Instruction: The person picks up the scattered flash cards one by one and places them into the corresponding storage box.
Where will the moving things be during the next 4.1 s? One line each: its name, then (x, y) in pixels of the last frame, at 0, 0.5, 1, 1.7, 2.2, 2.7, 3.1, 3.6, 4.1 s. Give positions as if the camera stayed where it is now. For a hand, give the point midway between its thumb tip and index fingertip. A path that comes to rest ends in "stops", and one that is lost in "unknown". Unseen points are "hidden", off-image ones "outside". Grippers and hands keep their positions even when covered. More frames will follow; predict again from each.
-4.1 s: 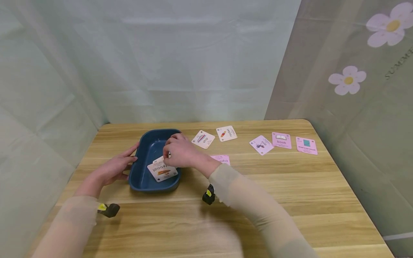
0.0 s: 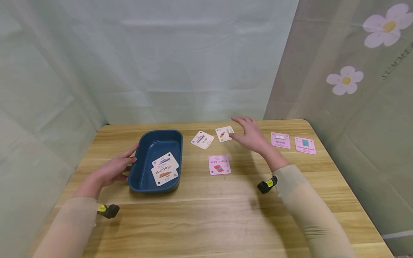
right hand: (224, 126) (238, 125) (251, 131) (256, 143) (258, 150) (257, 156) (256, 157) (255, 158) (252, 161)

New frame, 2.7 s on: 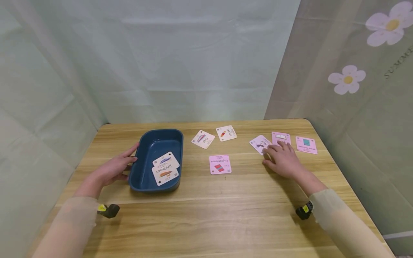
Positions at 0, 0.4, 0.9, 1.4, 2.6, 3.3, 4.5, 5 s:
lilac ant flash card: (261, 145) (261, 145) (260, 145) (256, 147) (253, 156) stops

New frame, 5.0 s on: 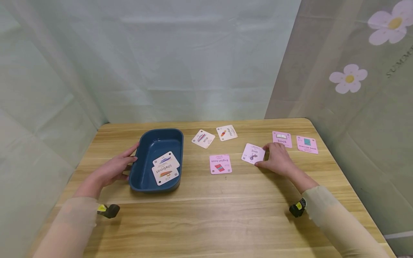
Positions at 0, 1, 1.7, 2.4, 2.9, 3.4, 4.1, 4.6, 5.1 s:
lilac ant flash card: (253, 154) (253, 153) (254, 153) (254, 148) (256, 151) (255, 150) (253, 149) (252, 145) (248, 142)
right hand: (254, 157) (253, 153) (257, 150) (259, 148) (260, 145) (260, 144) (258, 142) (258, 139) (254, 135)

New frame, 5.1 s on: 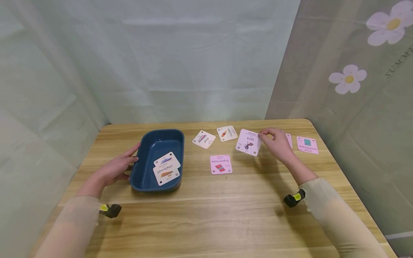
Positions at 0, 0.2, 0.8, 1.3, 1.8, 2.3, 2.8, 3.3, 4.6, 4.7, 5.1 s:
lilac ant flash card: (248, 143) (248, 142) (239, 136) (228, 133) (221, 132) (212, 132) (203, 133) (193, 134) (170, 142) (169, 142) (166, 150)
right hand: (254, 136) (253, 135) (244, 130) (234, 126) (225, 125) (217, 125) (208, 125) (196, 126) (171, 132) (169, 134) (165, 140)

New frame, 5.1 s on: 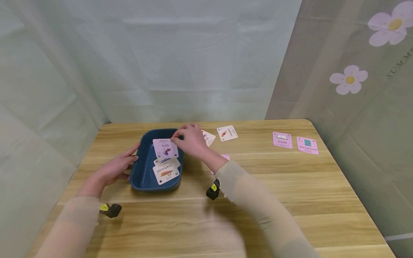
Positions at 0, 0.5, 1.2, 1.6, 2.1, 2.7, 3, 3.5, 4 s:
lilac ant flash card: (165, 149) (164, 156) (171, 157) stops
right hand: (164, 140) (162, 146) (165, 140) (169, 134) (179, 128) (194, 125) (200, 124) (209, 123) (216, 124)

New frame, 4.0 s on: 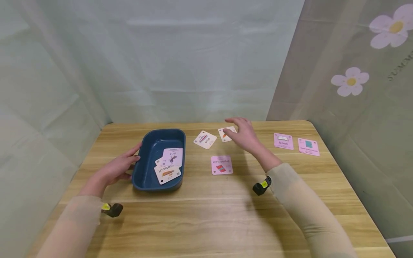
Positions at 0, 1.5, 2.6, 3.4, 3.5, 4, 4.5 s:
right hand: (217, 125) (229, 140) (228, 155) (223, 161) stops

